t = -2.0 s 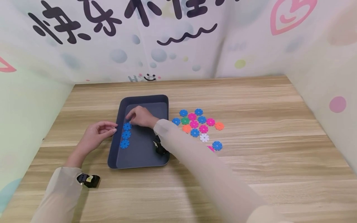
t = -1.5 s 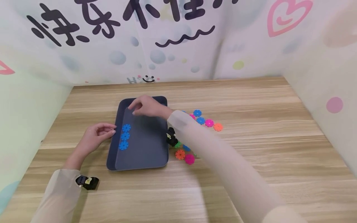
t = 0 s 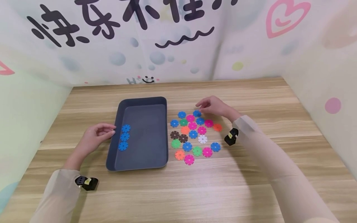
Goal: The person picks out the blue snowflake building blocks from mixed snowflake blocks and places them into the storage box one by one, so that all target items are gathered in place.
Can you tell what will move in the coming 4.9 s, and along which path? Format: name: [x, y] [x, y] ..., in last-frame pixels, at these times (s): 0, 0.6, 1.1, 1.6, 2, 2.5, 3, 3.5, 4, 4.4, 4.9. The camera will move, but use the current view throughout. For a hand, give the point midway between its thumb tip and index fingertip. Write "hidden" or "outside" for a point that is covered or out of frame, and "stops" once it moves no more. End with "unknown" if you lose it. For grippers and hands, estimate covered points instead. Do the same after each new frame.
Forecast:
blue snowflake block: [197, 113] [197, 114] [197, 114] [197, 113] [198, 113] [197, 113] [191, 111] [174, 111] [158, 115] [150, 116] [138, 115]
right hand: [198, 109] [197, 113] [197, 113] [198, 113] [197, 113] [197, 112] [191, 108] [174, 109] [158, 112] [149, 113] [138, 112]

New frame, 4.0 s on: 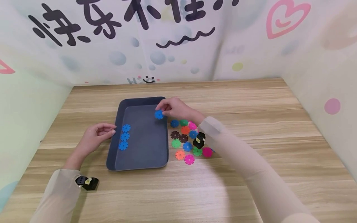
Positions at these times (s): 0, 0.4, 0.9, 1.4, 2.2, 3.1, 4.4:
blue snowflake block: [159, 115] [150, 116] [139, 115] [134, 116] [131, 118] [128, 120] [128, 120]
right hand: [159, 112] [150, 113] [139, 112] [134, 112] [132, 115] [127, 113] [174, 103]

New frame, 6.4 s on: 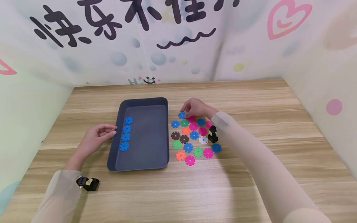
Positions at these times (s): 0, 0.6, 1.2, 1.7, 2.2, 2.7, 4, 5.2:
blue snowflake block: [182, 115] [182, 114] [178, 112] [174, 107] [162, 108] [150, 108] [134, 112] [132, 111]
right hand: [182, 115] [182, 114] [179, 109] [174, 104] [161, 104] [149, 104] [135, 108] [134, 109]

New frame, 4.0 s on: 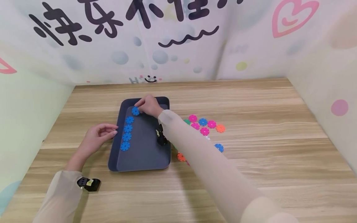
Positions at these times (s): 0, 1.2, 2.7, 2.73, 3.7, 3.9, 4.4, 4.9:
right hand: [136, 107] [135, 108] [147, 95] [148, 95] [198, 107] [202, 112] [203, 120] [203, 122]

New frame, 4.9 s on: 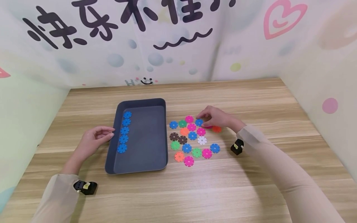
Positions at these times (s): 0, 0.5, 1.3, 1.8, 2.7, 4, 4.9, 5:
blue snowflake block: [199, 123] [199, 123] [199, 122] [197, 120] [173, 127] [136, 135] [133, 144] [134, 145]
right hand: [199, 122] [198, 123] [198, 122] [197, 119] [172, 124] [134, 131] [133, 139] [133, 139]

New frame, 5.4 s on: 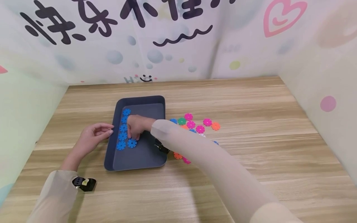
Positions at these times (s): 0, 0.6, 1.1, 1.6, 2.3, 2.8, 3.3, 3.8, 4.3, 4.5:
right hand: [131, 137] [131, 138] [129, 137] [132, 127] [169, 122] [191, 129] [204, 138] [213, 142] [212, 145] [212, 146]

